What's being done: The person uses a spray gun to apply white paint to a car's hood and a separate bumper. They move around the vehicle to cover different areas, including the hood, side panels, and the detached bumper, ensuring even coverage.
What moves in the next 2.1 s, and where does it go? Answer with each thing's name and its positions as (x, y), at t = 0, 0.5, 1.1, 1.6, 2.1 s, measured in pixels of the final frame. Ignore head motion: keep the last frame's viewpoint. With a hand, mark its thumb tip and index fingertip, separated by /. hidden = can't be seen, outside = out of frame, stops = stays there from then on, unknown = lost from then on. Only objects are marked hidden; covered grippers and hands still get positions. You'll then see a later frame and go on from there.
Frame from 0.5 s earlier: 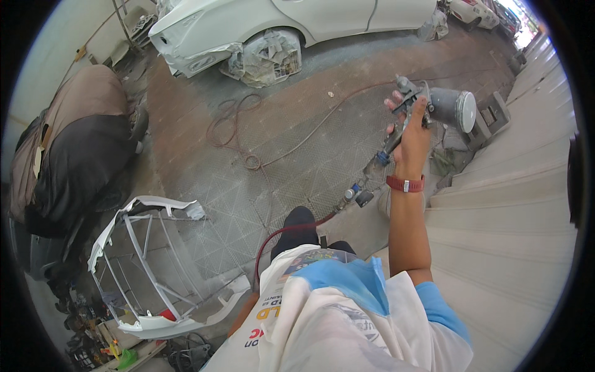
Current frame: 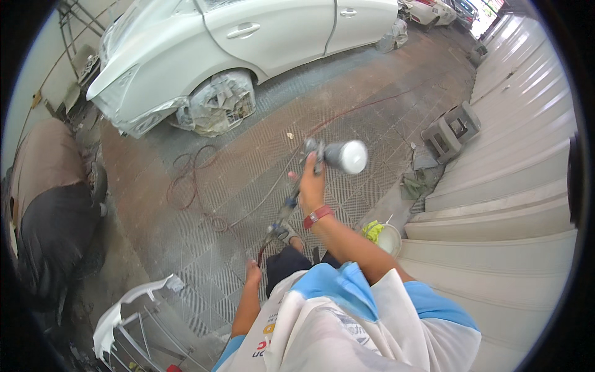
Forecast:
metal spray gun with paint cup: (324, 155) (309, 187) (315, 185) stops
red air hose: (259, 257) (252, 222) (264, 212) (277, 210) (277, 210)
left hand: (252, 260)/(244, 261) (302, 264)/(292, 260) (305, 270)/(297, 265) (301, 264)/(294, 259) (308, 198)/(302, 192)
right hand: (313, 153)/(317, 147) (298, 189)/(309, 185) (309, 188)/(317, 191) (311, 195)/(316, 202) (372, 169)/(371, 167)

